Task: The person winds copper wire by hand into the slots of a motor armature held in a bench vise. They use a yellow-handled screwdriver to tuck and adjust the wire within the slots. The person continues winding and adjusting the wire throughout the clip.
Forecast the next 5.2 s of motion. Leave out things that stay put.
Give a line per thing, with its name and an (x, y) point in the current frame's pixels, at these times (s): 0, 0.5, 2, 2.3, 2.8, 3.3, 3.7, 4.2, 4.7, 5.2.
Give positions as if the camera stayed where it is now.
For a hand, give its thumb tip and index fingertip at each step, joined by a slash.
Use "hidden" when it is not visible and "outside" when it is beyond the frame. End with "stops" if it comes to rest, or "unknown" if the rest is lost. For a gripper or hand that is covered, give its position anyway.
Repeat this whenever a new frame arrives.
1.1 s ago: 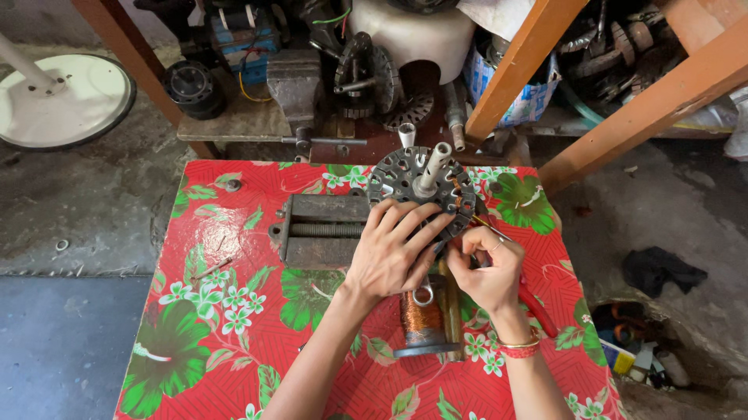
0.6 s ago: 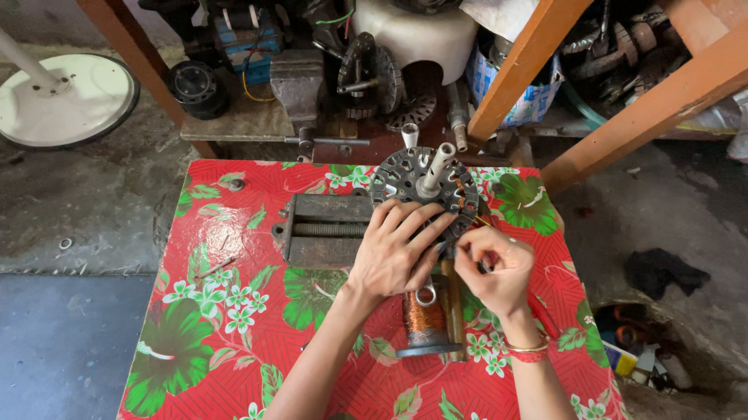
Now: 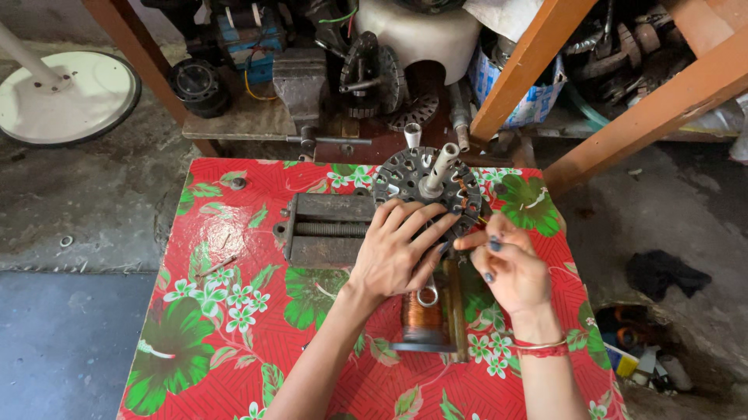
thin copper wire strand: (460, 243) (462, 211) (460, 242) (452, 247) (458, 249) (459, 249) (468, 230) (471, 219) (458, 222) (472, 209)
left hand: (441, 251)/(452, 212) (440, 250)/(448, 210) (442, 250)/(447, 212) (441, 251)/(451, 212) (438, 253)/(454, 216) (435, 253)/(457, 215) (436, 253)/(457, 216) (438, 251)/(464, 227) (434, 256)/(453, 227) (440, 250)/(447, 210)
right hand: (498, 244)/(500, 242) (543, 253)/(501, 198) (463, 244)/(460, 239) (459, 254)/(455, 247) (473, 256)/(461, 251) (514, 283)/(463, 252) (538, 274)/(469, 229) (510, 275)/(469, 214) (496, 282)/(458, 219) (499, 231)/(478, 207)

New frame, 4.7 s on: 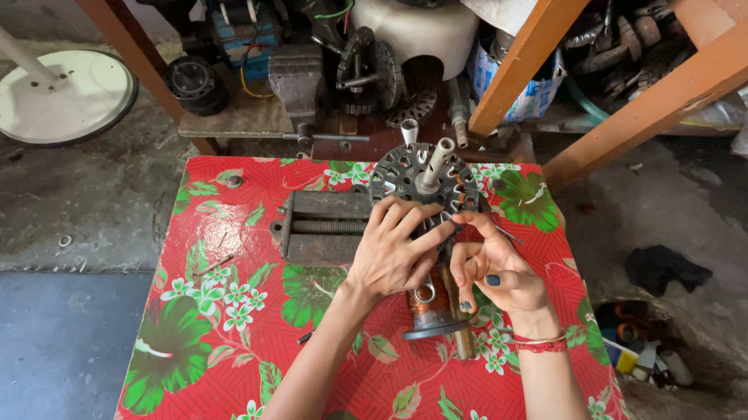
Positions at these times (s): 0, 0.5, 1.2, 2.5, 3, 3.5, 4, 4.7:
spool of copper wire: (430, 307) (430, 307) (430, 307) (430, 307) (398, 311) stops
thin copper wire strand: (457, 218) (471, 205) (473, 224) (459, 235) (473, 216) (482, 215) (469, 230) (457, 244)
left hand: (432, 253)/(452, 224) (439, 247)/(445, 207) (439, 248)/(446, 209) (438, 251)/(447, 209) (433, 252)/(460, 223) (438, 249)/(447, 208) stops
right hand: (495, 278)/(456, 216) (498, 228)/(477, 203) (477, 229)/(474, 224) (496, 246)/(464, 232) (509, 263)/(479, 194) (493, 220)/(487, 215) (469, 232)/(464, 233) (461, 248)/(459, 243)

